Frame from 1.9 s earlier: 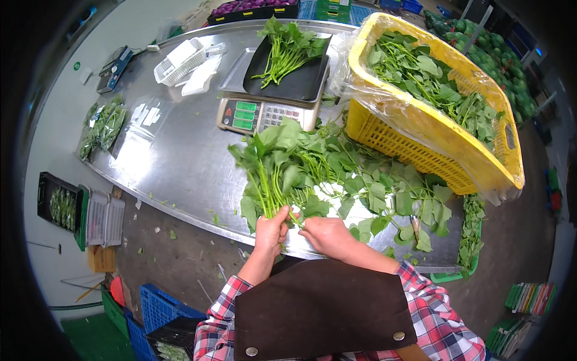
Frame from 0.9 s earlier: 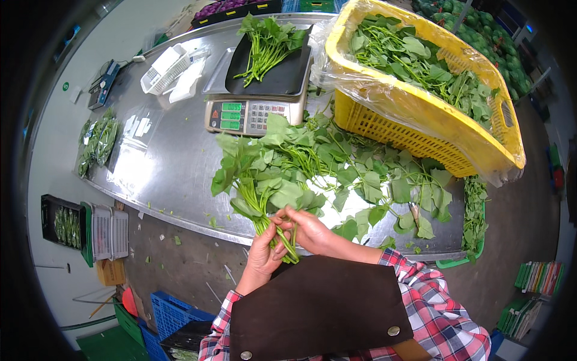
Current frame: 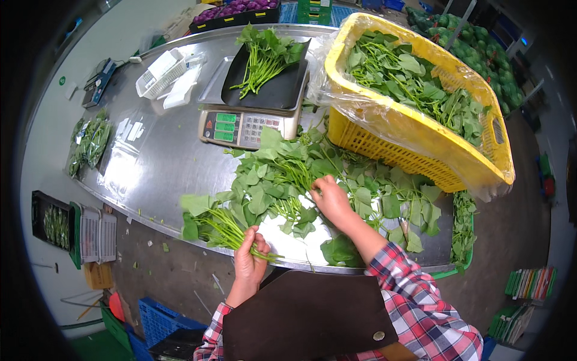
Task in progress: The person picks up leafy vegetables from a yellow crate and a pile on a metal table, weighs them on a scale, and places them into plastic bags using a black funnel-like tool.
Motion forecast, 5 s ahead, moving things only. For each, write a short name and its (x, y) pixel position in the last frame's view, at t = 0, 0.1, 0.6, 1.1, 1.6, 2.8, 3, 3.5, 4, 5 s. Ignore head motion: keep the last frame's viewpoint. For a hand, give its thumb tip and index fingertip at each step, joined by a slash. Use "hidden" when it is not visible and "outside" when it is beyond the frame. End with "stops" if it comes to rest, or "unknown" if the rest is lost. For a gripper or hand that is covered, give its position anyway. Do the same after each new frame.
large bunch of leafy green stems: (221, 227) (225, 216) (254, 197) (217, 193) (191, 225) (229, 211) (235, 206) (236, 207) (204, 212) (231, 213)
left hand: (252, 230)/(258, 228) (265, 222)/(271, 217) (282, 220)/(288, 223) (251, 215)/(258, 218) (237, 231)/(243, 229) (269, 226)/(269, 227) (272, 227)/(272, 228) (266, 230)/(269, 230) (255, 226)/(254, 223) (266, 226)/(266, 224)
right hand: (313, 193)/(315, 189) (312, 202)/(315, 200) (296, 227)/(290, 221) (311, 251)/(308, 219) (300, 226)/(303, 225) (341, 259)/(345, 255) (303, 257)/(298, 225) (283, 243)/(284, 241) (310, 222)/(310, 224) (283, 248)/(286, 239)

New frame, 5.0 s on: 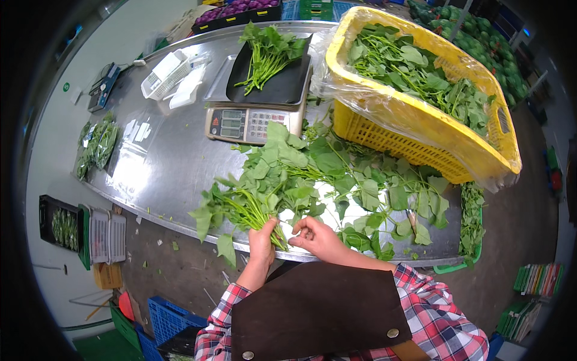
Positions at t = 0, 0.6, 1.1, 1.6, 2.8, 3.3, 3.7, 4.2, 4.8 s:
large bunch of leafy green stems: (239, 208) (252, 205) (247, 206) (232, 204) (290, 188) (268, 204) (210, 190) (216, 209) (249, 202)
left hand: (274, 219)/(274, 218) (286, 227)/(285, 223) (276, 222)/(279, 221) (256, 221)/(263, 225) (316, 215)/(318, 217) (295, 220)/(297, 219) (246, 203)/(250, 202) (254, 213)/(256, 210) (282, 205)/(283, 204)
right hand: (291, 241)/(295, 233) (290, 225)/(294, 226) (329, 263)/(325, 255) (286, 262)/(286, 261) (322, 244)/(319, 242) (309, 214)/(306, 214) (320, 255)/(316, 246) (315, 176)/(320, 173) (303, 213)/(305, 212)

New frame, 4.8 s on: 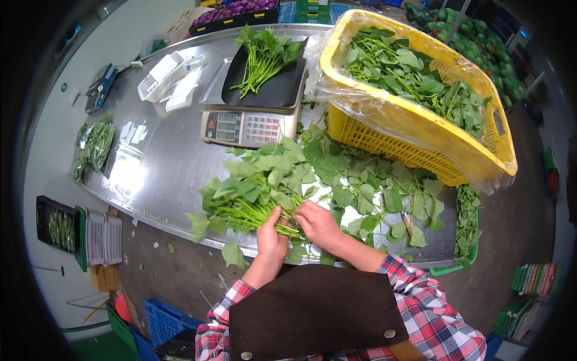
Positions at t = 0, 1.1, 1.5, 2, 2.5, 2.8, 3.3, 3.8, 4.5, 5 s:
large bunch of leafy green stems: (243, 206) (238, 203) (233, 207) (238, 210) (215, 202) (160, 90) (267, 55) (262, 59) stops
small bunch of leafy green stems: hidden hidden hidden hidden hidden hidden hidden hidden (270, 199) (251, 183)
left hand: (276, 208)/(277, 207) (268, 215)/(270, 212) (281, 221)/(276, 221) (264, 224)/(268, 222) (238, 217)/(243, 210) (205, 108)/(209, 110) (268, 89)/(246, 78) (252, 169)/(245, 164) (289, 212)/(293, 212) (264, 191)/(281, 191)
right hand: (297, 217)/(299, 216) (291, 228)/(292, 230) (285, 238)/(286, 235) (284, 227)/(284, 226) (269, 264)/(262, 257) (319, 232)/(320, 231) (378, 222)/(387, 212) (295, 207)/(307, 202) (323, 201)/(324, 199) (338, 226)/(330, 221)

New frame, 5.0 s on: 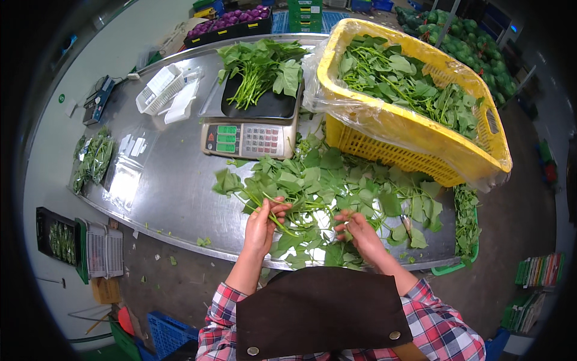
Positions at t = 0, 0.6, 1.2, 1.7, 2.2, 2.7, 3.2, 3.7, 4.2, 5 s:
small bunch of leafy green stems: (252, 194) (204, 236) (222, 221) (258, 203) (261, 200) (218, 226) (275, 204) (252, 207) (259, 205) (272, 205)
left hand: (266, 201)/(282, 201) (232, 225)/(241, 221) (248, 218)/(267, 217) (280, 206)/(292, 214) (279, 220)/(293, 227) (242, 231)/(251, 234) (295, 221)/(292, 221) (271, 220)/(269, 218) (283, 233)/(278, 226) (287, 231)/(289, 227)
right hand: (339, 231)/(332, 227) (365, 191)/(354, 188) (324, 190)/(329, 188) (307, 238)/(309, 234) (308, 251)/(303, 251) (329, 209)/(327, 204) (303, 235)/(303, 230) (331, 249)/(330, 239) (287, 232)/(292, 231) (289, 244)/(294, 251)

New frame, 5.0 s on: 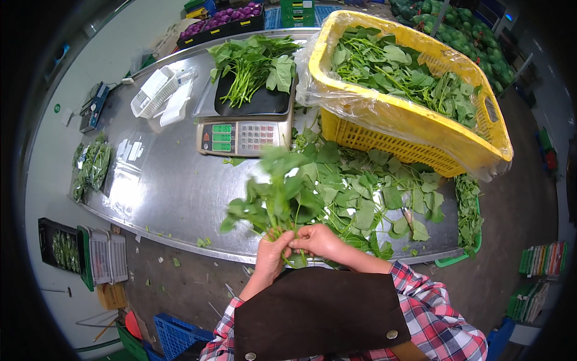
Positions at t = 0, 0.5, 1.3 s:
small bunch of leafy green stems: (270, 203) (208, 212) (215, 220)
left hand: (287, 228)/(288, 224) (250, 225)/(254, 226) (255, 215)/(263, 214)
right hand: (289, 241)/(295, 249) (369, 199)/(363, 196) (329, 218)/(335, 213)

